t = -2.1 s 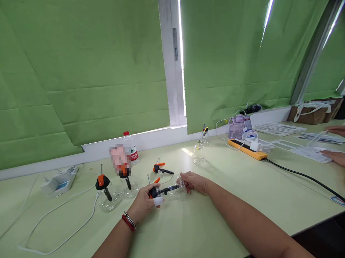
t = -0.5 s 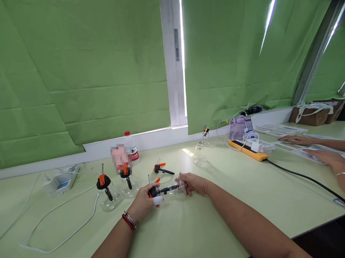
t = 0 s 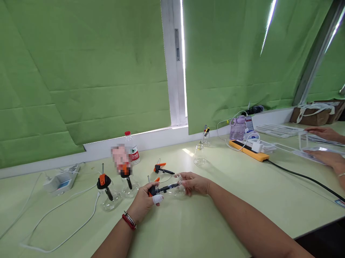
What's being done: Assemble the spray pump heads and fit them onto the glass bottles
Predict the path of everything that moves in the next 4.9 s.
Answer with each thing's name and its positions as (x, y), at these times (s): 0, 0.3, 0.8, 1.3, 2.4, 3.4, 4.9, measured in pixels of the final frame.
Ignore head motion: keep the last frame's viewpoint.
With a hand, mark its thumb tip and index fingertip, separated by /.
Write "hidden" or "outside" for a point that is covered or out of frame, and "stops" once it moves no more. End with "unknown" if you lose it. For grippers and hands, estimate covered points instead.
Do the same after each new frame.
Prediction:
right hand: (182, 184)/(175, 178) (180, 173)/(178, 186) (182, 180)/(174, 172) (181, 175)/(178, 186) (179, 176)/(176, 183) (180, 185)/(177, 182) (181, 181)/(176, 176)

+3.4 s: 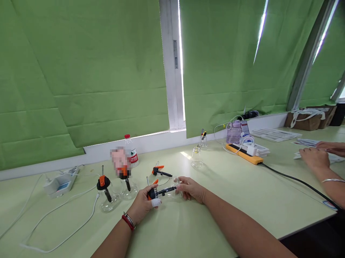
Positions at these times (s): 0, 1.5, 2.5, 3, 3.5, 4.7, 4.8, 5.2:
right hand: (177, 186)/(175, 183) (177, 182)/(173, 178) (178, 186)/(174, 179) (177, 181)/(175, 184) (179, 178)/(174, 177) (178, 180)/(173, 176) (179, 184)/(174, 172) (178, 178)/(172, 179)

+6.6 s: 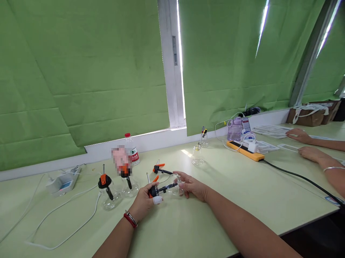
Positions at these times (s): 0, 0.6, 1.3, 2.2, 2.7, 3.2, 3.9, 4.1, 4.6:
black and orange spray pump head: (156, 190) (156, 191) (157, 191) (157, 191) (153, 183) (149, 175) (144, 168) (141, 164) (141, 164)
clear glass bottle: (172, 186) (173, 186) (174, 187) (174, 187) (165, 192) (154, 189) (148, 179) (145, 176) (145, 176)
left hand: (164, 199)/(161, 184) (164, 200)/(162, 184) (164, 200)/(162, 185) (165, 199)/(161, 181) (159, 188)/(146, 171) (156, 187)/(142, 169) (153, 189)/(154, 173) (156, 195)/(160, 182) (155, 195)/(155, 182)
right hand: (179, 185)/(174, 173) (178, 181)/(174, 176) (178, 178)/(176, 181) (180, 176)/(176, 181) (174, 189)/(168, 188) (172, 196)/(168, 190) (172, 182)/(169, 175) (169, 177)/(168, 171) (173, 174)/(172, 176)

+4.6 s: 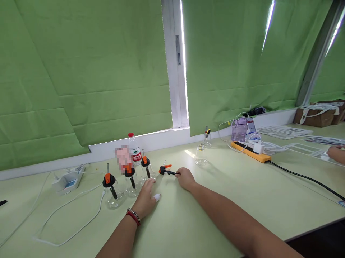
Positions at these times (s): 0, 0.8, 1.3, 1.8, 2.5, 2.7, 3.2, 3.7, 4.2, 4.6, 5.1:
black and orange spray pump head: (165, 171) (166, 194) (165, 192) (164, 193) (163, 194) (161, 194) (162, 192) (164, 193) stops
clear glass bottle: (201, 156) (201, 156) (201, 156) (203, 160) (199, 172) (201, 175) (198, 186) (187, 191) (183, 192) stops
left hand: (159, 195)/(158, 182) (169, 202)/(168, 189) (167, 200)/(167, 188) (167, 200)/(167, 190) (164, 202)/(165, 189) (163, 201)/(163, 188) (163, 200)/(163, 186) (166, 201)/(166, 187) (167, 202)/(167, 188) (169, 203)/(169, 189) (172, 200)/(171, 185)
right hand: (176, 174)/(175, 176) (196, 163)/(201, 159) (197, 163)/(205, 155) (201, 165)/(207, 155) (206, 172)/(200, 168) (207, 167)/(200, 172) (206, 179)/(199, 178) (197, 187)/(189, 184) (191, 188)/(186, 185) stops

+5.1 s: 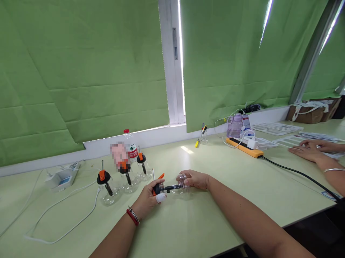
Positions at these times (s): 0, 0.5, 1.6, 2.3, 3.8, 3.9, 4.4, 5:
right hand: (184, 184)/(179, 181) (181, 173)/(177, 179) (181, 173)/(179, 181) (182, 174)/(176, 171) (180, 169)/(179, 182) (180, 168)/(179, 182) (183, 180)/(176, 177) (179, 171)/(176, 181)

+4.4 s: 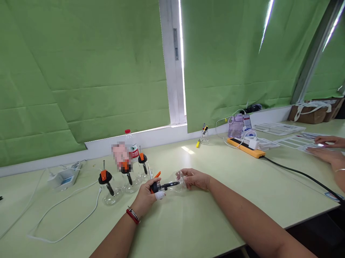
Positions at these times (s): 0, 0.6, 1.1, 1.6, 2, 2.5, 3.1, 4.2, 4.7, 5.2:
right hand: (184, 180)/(177, 177) (180, 171)/(177, 181) (183, 184)/(176, 176) (181, 170)/(182, 186) (183, 181)/(175, 171) (181, 172)/(180, 184) (181, 178)/(176, 179) (181, 176)/(177, 180) (181, 173)/(179, 182) (182, 182)/(175, 172)

